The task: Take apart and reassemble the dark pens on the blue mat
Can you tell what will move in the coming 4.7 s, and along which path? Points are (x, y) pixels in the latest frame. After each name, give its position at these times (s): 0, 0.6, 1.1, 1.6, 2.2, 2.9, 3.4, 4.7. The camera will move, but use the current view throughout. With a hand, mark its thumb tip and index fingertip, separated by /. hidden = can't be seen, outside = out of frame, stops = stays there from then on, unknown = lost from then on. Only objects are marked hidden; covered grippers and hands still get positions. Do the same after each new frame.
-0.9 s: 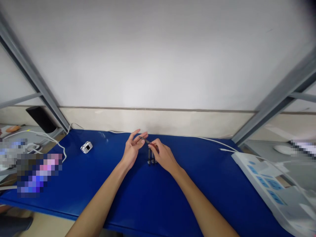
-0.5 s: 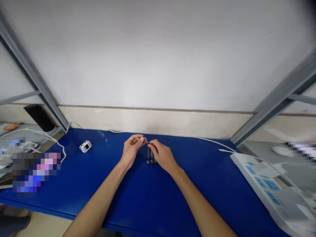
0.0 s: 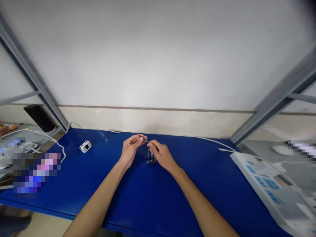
dark pen: (147, 141) (159, 137) (176, 146) (177, 147) (171, 144) (163, 134) (157, 146) hidden
dark pen: hidden hidden hidden (128, 159) (128, 159) (127, 159) (133, 138) (149, 141)
left hand: (143, 138)/(144, 137) (139, 136)/(139, 136) (133, 142)/(131, 137) (134, 143)/(133, 142) (135, 144)/(134, 144) (136, 145)/(135, 145) (128, 131)/(129, 129) (149, 141)/(149, 135)
right hand: (150, 144)/(148, 147) (168, 132)/(165, 136) (186, 132)/(183, 144) (188, 133)/(185, 143) (179, 130)/(172, 134) (161, 137)/(162, 131) (158, 148)/(156, 142) (151, 146)/(149, 144)

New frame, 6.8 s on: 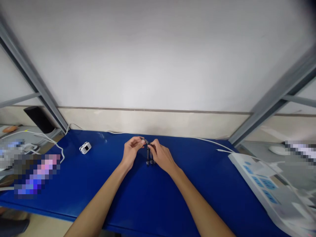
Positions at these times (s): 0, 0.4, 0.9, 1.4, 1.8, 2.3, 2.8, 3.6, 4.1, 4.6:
dark pen: (146, 142) (143, 141) (132, 136) (135, 136) (135, 136) (139, 138) (146, 140) stops
left hand: (144, 141)/(143, 139) (140, 138)/(138, 140) (131, 134)/(129, 135) (135, 135)/(134, 134) (133, 135)/(132, 134) (136, 136)/(134, 134) (145, 141)/(145, 139) (144, 140)/(144, 139) (143, 140)/(143, 138) (140, 138)/(141, 138)
right hand: (150, 146)/(150, 146) (150, 146)/(150, 144) (151, 145)/(149, 144) (152, 145)/(150, 144) (151, 145)/(152, 138) (152, 145)/(153, 143) (151, 146)/(152, 145) (150, 146)/(149, 146) (150, 146)/(150, 147) (150, 143)/(149, 144)

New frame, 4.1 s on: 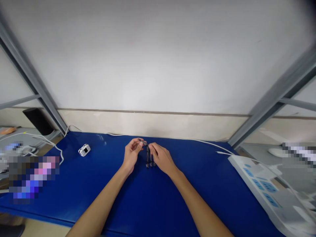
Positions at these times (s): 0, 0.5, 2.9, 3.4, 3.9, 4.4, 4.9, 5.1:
dark pen: (146, 143) (145, 143) (166, 138) (163, 139) (159, 155) hidden hidden hidden
dark pen: hidden hidden (131, 155) (133, 147) (134, 141) (144, 145) (150, 142) (144, 144)
left hand: (143, 142)/(143, 140) (140, 140)/(140, 140) (171, 223)/(172, 209) (138, 141)/(136, 140) (129, 134)/(131, 130) (139, 140)/(141, 136) (142, 143)/(144, 137) (141, 142)/(143, 138)
right hand: (150, 148)/(149, 149) (150, 145)/(149, 146) (176, 133)/(170, 134) (162, 139)/(163, 142) (156, 144)/(161, 151) (146, 150)/(145, 151) (152, 147)/(149, 147) (148, 150)/(145, 150)

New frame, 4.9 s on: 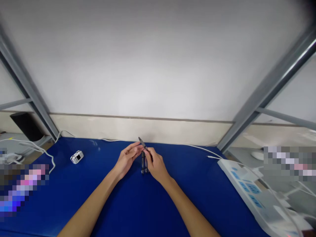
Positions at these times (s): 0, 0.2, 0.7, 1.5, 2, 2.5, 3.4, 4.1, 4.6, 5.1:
dark pen: (145, 147) (139, 150) (139, 153) (136, 147) (131, 144) (128, 143) (141, 149) (141, 150) (138, 150) (142, 151)
left hand: (137, 149)/(139, 142) (136, 147)/(138, 143) (138, 148)/(137, 144) (134, 145)/(134, 147) (129, 142)/(130, 142) (127, 141)/(128, 140) (139, 148)/(140, 146) (137, 149)/(134, 139) (137, 148)/(136, 141) (136, 149)/(136, 144)

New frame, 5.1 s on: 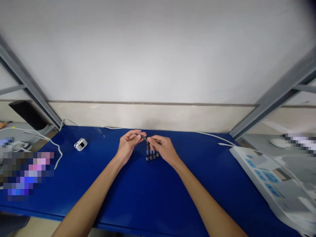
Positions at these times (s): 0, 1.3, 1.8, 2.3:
dark pen: (147, 139) (174, 143) stops
right hand: (149, 139)/(149, 146) (182, 129)/(181, 139) stops

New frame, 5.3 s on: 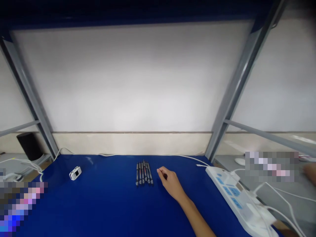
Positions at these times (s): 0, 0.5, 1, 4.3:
dark pen: (137, 174) (137, 174) (137, 174) (124, 159)
right hand: (158, 170)/(161, 177) (157, 170)/(159, 176) (153, 176)/(152, 172) unknown

